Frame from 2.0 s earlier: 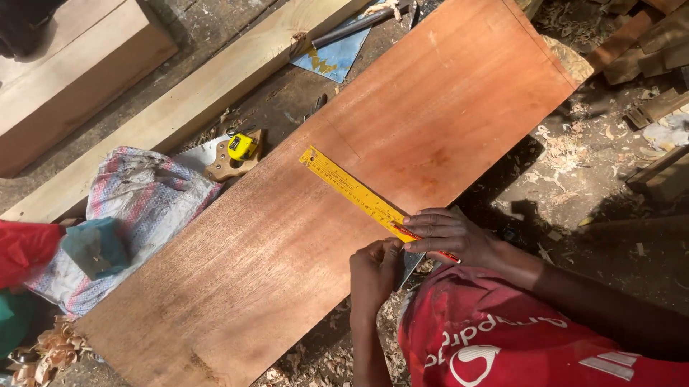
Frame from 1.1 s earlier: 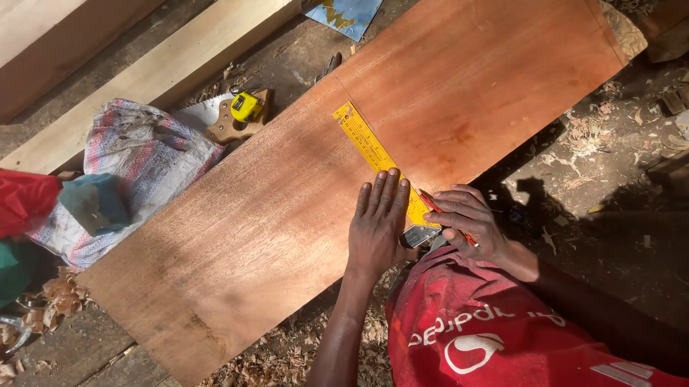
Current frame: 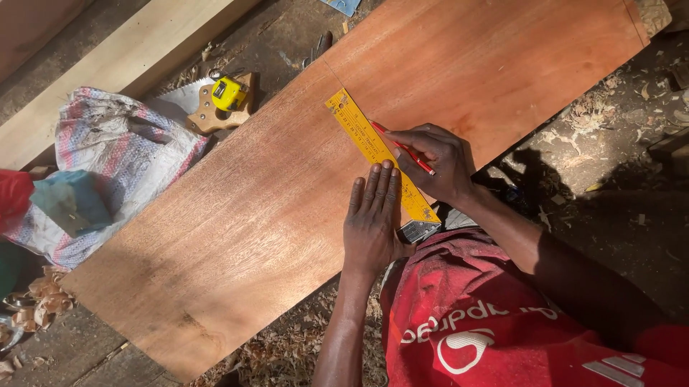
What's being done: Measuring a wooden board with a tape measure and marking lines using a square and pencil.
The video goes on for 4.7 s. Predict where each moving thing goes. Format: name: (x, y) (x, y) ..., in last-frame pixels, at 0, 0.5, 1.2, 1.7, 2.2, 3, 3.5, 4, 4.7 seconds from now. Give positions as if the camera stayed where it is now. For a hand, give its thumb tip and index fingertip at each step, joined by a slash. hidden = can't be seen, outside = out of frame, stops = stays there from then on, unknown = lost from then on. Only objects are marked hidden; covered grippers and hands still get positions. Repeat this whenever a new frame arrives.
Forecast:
yellow try square: (379, 154) (378, 152) (387, 136) outside outside stops
red pencil: (404, 148) (399, 147) (429, 175) outside (341, 90) (314, 20) (314, 34) (328, 32) (331, 24)
yellow tape measure: (227, 92) (227, 92) (227, 92) (251, 103) (282, 117) (76, 297) (64, 297) (45, 326) (43, 317)
left hand: (414, 241)/(399, 169) (411, 242)/(398, 169) (437, 236)/(424, 214) (245, 81)/(214, 59) (296, 121)/(269, 88) (117, 265)/(106, 269) (103, 264)/(87, 268) (79, 286)/(69, 294) (81, 282)/(70, 292)
right hand: (397, 147)/(386, 132) (392, 148)/(382, 133) (414, 190)/(411, 165) outside (329, 131)/(320, 104) (326, 62)/(324, 53) (322, 67)/(318, 59) (334, 60)/(333, 56) (339, 55)/(337, 50)

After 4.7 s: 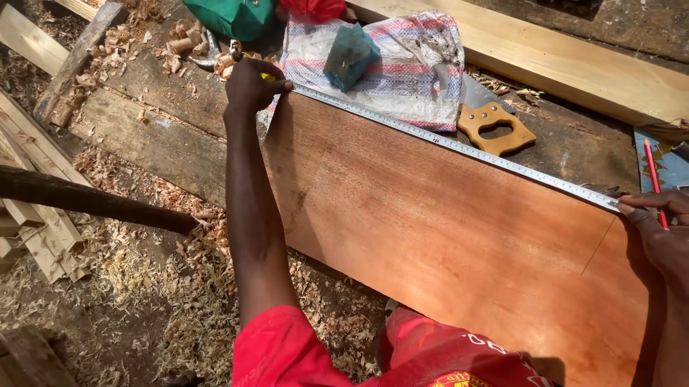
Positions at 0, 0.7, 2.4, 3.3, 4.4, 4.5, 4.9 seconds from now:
red pencil: (656, 185) (656, 184) outside outside outside outside outside
yellow tape measure: (266, 77) (268, 76) (453, 144) (487, 168) (481, 155) (474, 153) (465, 148)
left hand: (296, 87)/(282, 83) (299, 85)/(285, 80) (445, 161)/(440, 146) (479, 167)/(471, 152) (492, 164)/(480, 160) (491, 163)/(480, 158) (490, 158)/(483, 150)
right hand: (623, 203)/(629, 199) (625, 203)/(630, 199) outside outside outside outside outside

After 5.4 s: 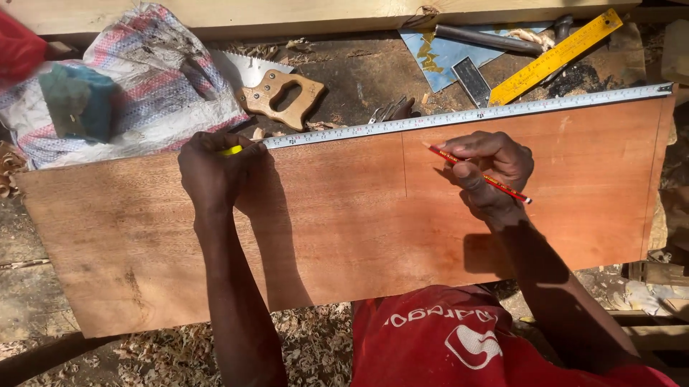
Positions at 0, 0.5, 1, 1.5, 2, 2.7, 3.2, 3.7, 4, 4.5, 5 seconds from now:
red pencil: (478, 174) (443, 151) (435, 154) (428, 160) (428, 158) (430, 155) (429, 159) (428, 158) (427, 157) (427, 156) (467, 158)
yellow tape measure: (231, 151) (219, 157) (220, 147) (213, 145) (212, 145) (211, 146) (209, 148) (214, 146) (214, 144) (214, 144) (220, 149)
left hand: (261, 150)/(251, 146) (260, 151)/(250, 148) (261, 149)/(250, 147) (259, 145)/(247, 145) (259, 146)/(247, 146) (263, 147)/(249, 147) (263, 146)/(249, 147) (263, 148)/(250, 147) (263, 148)/(250, 146) (261, 146)/(249, 146) (285, 152)/(274, 149)
right hand: (458, 160)/(463, 145) (452, 118)/(405, 144) (391, 138)/(402, 131) (391, 143)/(402, 145) (390, 143)/(400, 146) (391, 139)/(401, 143) (389, 142)/(399, 143) (390, 139)/(401, 142) (390, 138)/(400, 143) (389, 140)/(399, 142) (434, 127)/(440, 122)

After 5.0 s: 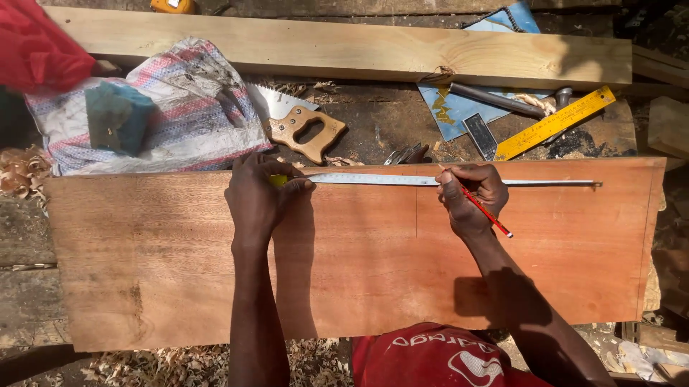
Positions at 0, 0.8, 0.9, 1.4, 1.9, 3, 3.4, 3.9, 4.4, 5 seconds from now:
yellow try square: (548, 128) (548, 128) (548, 128) (545, 116) (397, 200) (398, 227) (399, 221) (392, 222) stops
red pencil: (479, 205) (573, 210) (573, 211) (578, 210) (587, 224) (432, 215) (427, 213) (415, 211) (412, 205) (412, 214)
yellow tape measure: (277, 180) (345, 147) stops
left hand: (310, 182)/(300, 179) (355, 121)/(357, 113) (394, 110)/(401, 100) (474, 130)/(493, 108) (353, 93)/(332, 85) (398, 234)/(399, 162) (394, 230)/(396, 161) (389, 233)/(393, 169) (385, 231)/(392, 169) (378, 228)/(389, 170)
right hand: (450, 174)/(455, 169) (569, 169)/(564, 157) (569, 169)/(563, 157) (574, 168)/(566, 160) (589, 181)/(582, 166) (425, 206)/(424, 193) (422, 205)/(418, 192) (410, 204)/(407, 194) (406, 200)/(404, 186) (406, 211)/(402, 199)

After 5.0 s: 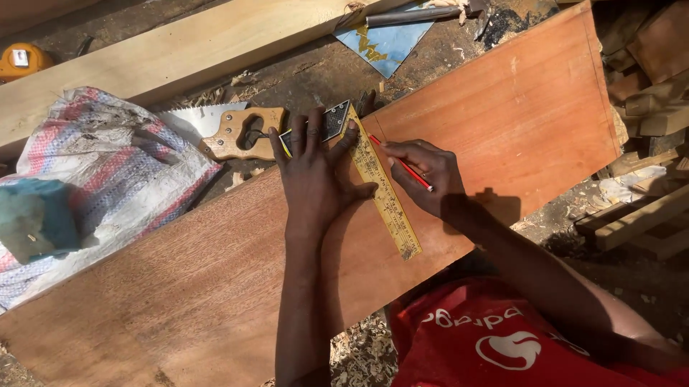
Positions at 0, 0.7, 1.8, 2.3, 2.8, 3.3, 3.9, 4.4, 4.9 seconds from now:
yellow try square: (379, 181) (380, 181) (376, 182) (377, 181) (378, 181) (377, 195) (411, 243) (407, 243) (403, 221)
red pencil: (401, 162) (410, 174) (454, 263) (448, 249) (447, 252) (496, 257) (488, 322) (455, 312) (479, 301)
left hand: (373, 193)/(356, 130) (380, 191)/(355, 129) (385, 195)/(353, 130) (374, 193)/(355, 129) (374, 193)/(355, 130) (348, 148)/(338, 117) (419, 295)/(433, 304) (431, 333)/(439, 278) (426, 313)/(431, 256)
right hand: (393, 162)/(384, 153) (401, 172)/(389, 161) (443, 263)/(433, 254) (440, 249)/(429, 237) (438, 253)/(429, 241) (485, 251)/(476, 237) (471, 320)/(465, 321) (441, 319)/(435, 313) (476, 305)/(459, 277)

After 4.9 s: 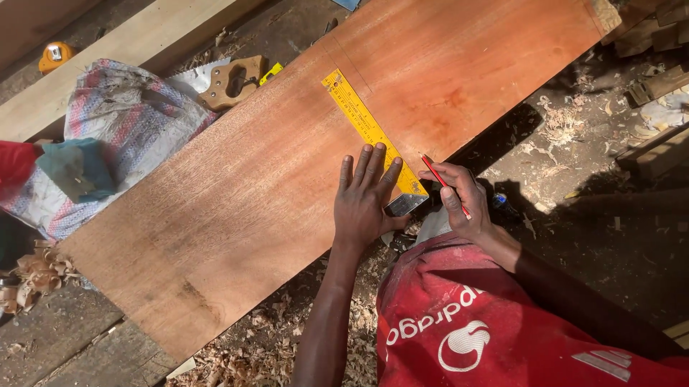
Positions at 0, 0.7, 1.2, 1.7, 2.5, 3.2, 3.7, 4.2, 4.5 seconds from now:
red pencil: (446, 187) (428, 166) (419, 160) (410, 155) (408, 148) (400, 146) (411, 153) (407, 150) (400, 143)
left hand: (409, 219)/(401, 160) (407, 219)/(399, 159) (403, 220)/(399, 160) (403, 222)/(399, 159) (405, 219)/(393, 155) (399, 220)/(388, 153) stops
right hand: (442, 189)/(425, 170) (416, 161)/(412, 153) (406, 157)/(400, 149) (399, 154)/(392, 145) (396, 146)/(389, 137) (392, 147)/(385, 139) (403, 155)/(397, 146) (398, 150)/(394, 140) (392, 143)/(386, 134)

